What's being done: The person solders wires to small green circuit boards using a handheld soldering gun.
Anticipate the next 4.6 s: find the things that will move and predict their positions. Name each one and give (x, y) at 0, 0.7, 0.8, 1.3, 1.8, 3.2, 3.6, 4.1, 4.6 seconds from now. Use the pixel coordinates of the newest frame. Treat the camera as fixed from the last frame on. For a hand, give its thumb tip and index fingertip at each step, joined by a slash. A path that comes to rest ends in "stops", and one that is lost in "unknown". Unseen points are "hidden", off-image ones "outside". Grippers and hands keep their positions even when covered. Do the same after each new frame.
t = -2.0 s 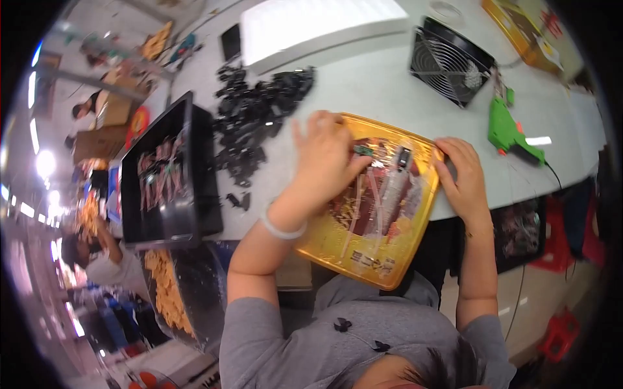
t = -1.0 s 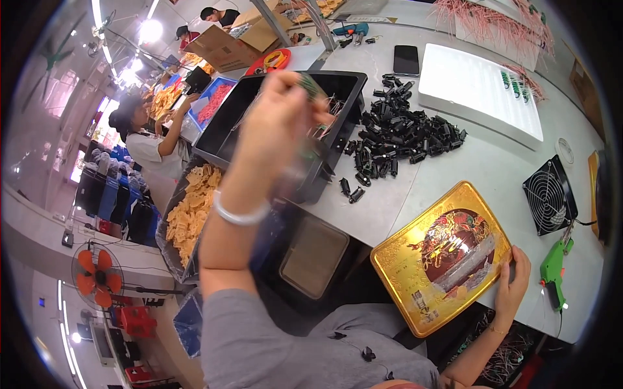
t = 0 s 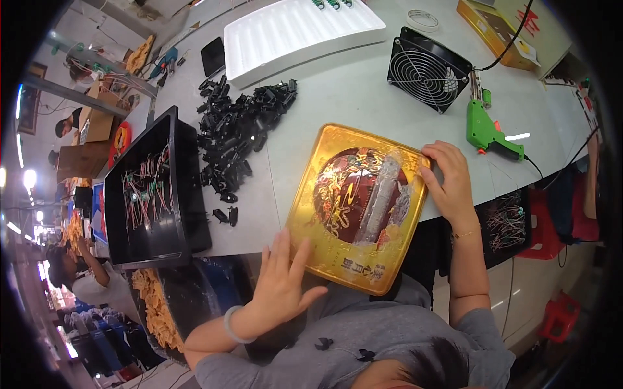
gold tin lid: (358, 207) (367, 173) (369, 174) (370, 175) (367, 175) stops
black plastic housing: hidden hidden hidden (310, 178) (320, 201) hidden (321, 203) stops
black plastic housing: hidden hidden hidden hidden hidden (353, 206) (347, 193) stops
left hand: (322, 291)/(302, 238) (250, 174)/(255, 168) (252, 177)/(255, 172) (294, 174)/(292, 166) (316, 211)/(315, 198) (356, 213)/(349, 196) (315, 212)/(283, 194) (239, 236)/(222, 240) (235, 227)/(217, 224)
right hand: (424, 170)/(427, 154) (453, 204)/(456, 191) (454, 203)/(456, 189) (457, 202)/(456, 187) (454, 203)/(456, 186) (366, 211)/(362, 195) (361, 196)/(359, 186) (359, 195)/(356, 186) (358, 199)/(354, 188)

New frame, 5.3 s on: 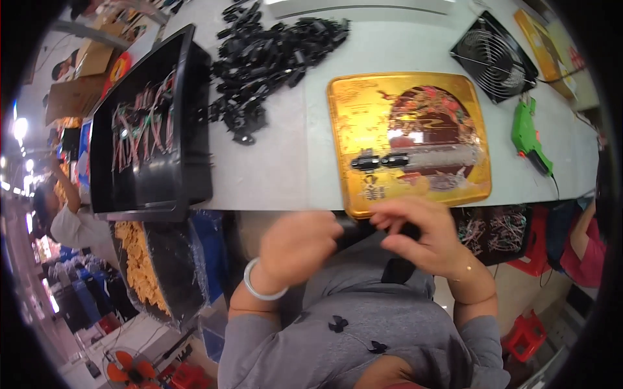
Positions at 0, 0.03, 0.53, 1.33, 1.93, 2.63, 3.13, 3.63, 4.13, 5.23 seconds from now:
black plastic housing: (346, 230) (366, 232) (423, 166) (423, 159) stops
black plastic housing: (243, 138) (243, 138) (243, 138) (249, 139) (410, 225) (448, 156) (441, 156) (448, 154) stops
black plastic housing: hidden hidden hidden hidden hidden hidden hidden hidden (324, 185) (465, 157)
left hand: (318, 231)/(316, 228) (337, 247)/(338, 245) (368, 221)/(375, 214) (256, 155)/(246, 141) (399, 243)/(415, 234) (418, 168)/(420, 158) (415, 171)/(420, 153) (270, 133)/(270, 126) (334, 189)/(341, 170) (373, 209)/(382, 196)
right hand: (397, 234)/(396, 206) (390, 241)/(386, 214) (432, 181)/(433, 165) (437, 180)/(448, 149) (408, 245)/(407, 224) (453, 166)/(457, 153) (455, 163)/(457, 152) (459, 208)/(476, 175) (413, 233)/(418, 207) (475, 167)/(475, 152)

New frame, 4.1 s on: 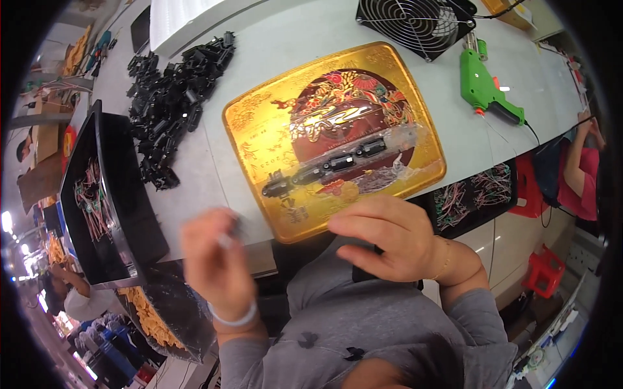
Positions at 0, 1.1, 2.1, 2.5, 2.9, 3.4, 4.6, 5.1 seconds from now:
black plastic housing: (232, 231) (396, 140) (400, 137) stops
black plastic housing: hidden hidden (276, 249) (292, 247) (299, 216) stops
black plastic housing: hidden hidden hidden hidden hidden hidden (163, 186) (175, 193)
left hand: (240, 234)/(232, 220) (299, 233)/(296, 224) (275, 259)/(271, 228) (300, 261)/(279, 240) (294, 228)/(284, 208) (296, 228)/(286, 216) (165, 182)/(158, 176) (183, 197)/(174, 189)
right hand: (343, 252)/(331, 231) (415, 146)/(409, 129) (344, 257)/(332, 249) (319, 249)/(304, 243) (331, 223)/(308, 207) (329, 221)/(308, 209) (369, 246)/(353, 246) (362, 247)/(348, 246)

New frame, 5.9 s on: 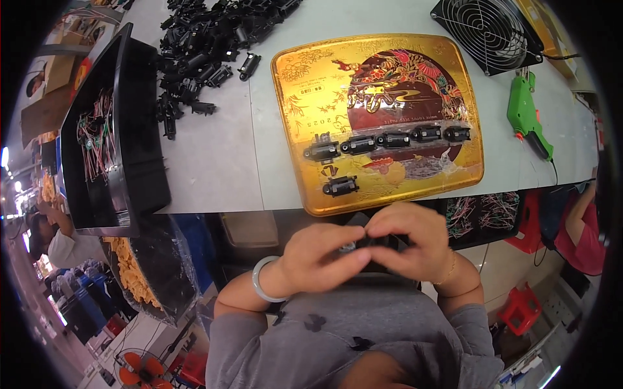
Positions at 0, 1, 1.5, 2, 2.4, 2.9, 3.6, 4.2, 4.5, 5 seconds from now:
black plastic housing: (361, 242) (369, 180) (377, 179) (377, 179) (378, 176) stops
black plastic housing: hidden hidden (344, 229) (382, 255) (405, 172) (413, 168) stops
black plastic housing: hidden hidden hidden hidden hidden hidden (387, 247) (429, 165) (436, 168) (441, 160)
left hand: (364, 256)/(365, 248) (341, 225)/(311, 193) (359, 250)/(340, 206) (377, 274)/(387, 211) (370, 190)/(371, 168) (246, 132)/(243, 110) (387, 269)/(388, 239) (321, 202)/(309, 169) (313, 211)/(287, 174) unknown
right hand: (366, 249)/(375, 226) (384, 196)/(374, 173) (390, 242)/(381, 220) (405, 254)/(399, 245) (419, 185)/(420, 169) (434, 201)/(450, 167) (400, 261)/(401, 251) (445, 174)/(445, 165) (453, 185)/(457, 167) unknown

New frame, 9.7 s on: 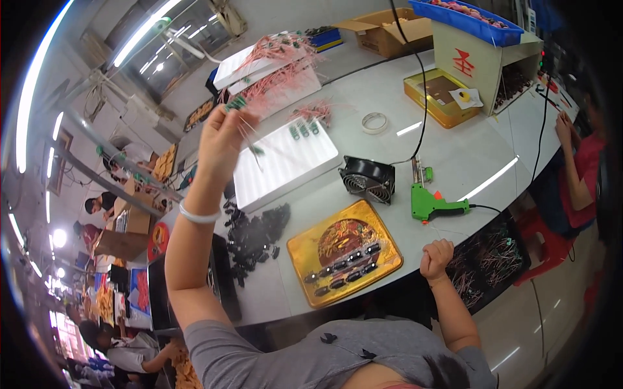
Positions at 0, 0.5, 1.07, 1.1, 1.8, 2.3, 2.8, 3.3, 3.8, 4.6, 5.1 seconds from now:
gold tin lid: (345, 254) (345, 254) (345, 254) (345, 254) (345, 254) (345, 254) (345, 254) (345, 254) (343, 253) (324, 260) (335, 252)
green soldering gun: (426, 204) (426, 204) (426, 204) (426, 204) (426, 204) (426, 204) (426, 204) (434, 193) (436, 264) (404, 240) (405, 248)
green circuit boards with pink wires: (237, 105) (356, 284) (333, 329) (328, 329) (312, 325) (322, 315) (318, 320) (295, 314) (290, 298) (269, 298) (281, 280)
left hand: (233, 110)/(240, 110) (357, 291)/(357, 284) (333, 328)/(334, 328) (329, 329)/(331, 330) (288, 310)/(293, 313) (297, 301)/(302, 305) (295, 303)/(301, 308) (274, 292)/(281, 295) (284, 272)/(288, 273) (269, 292)/(273, 293) (284, 258)/(286, 262)
right hand: (427, 253)/(427, 252) (370, 291)/(365, 274) (361, 317)/(357, 313) (373, 307)/(368, 305) (516, 191)/(517, 194) (442, 273)/(443, 269) (485, 229)/(501, 221) (456, 208)/(447, 181) (423, 291)/(418, 254) (410, 272)/(394, 239) (394, 283)/(391, 239)

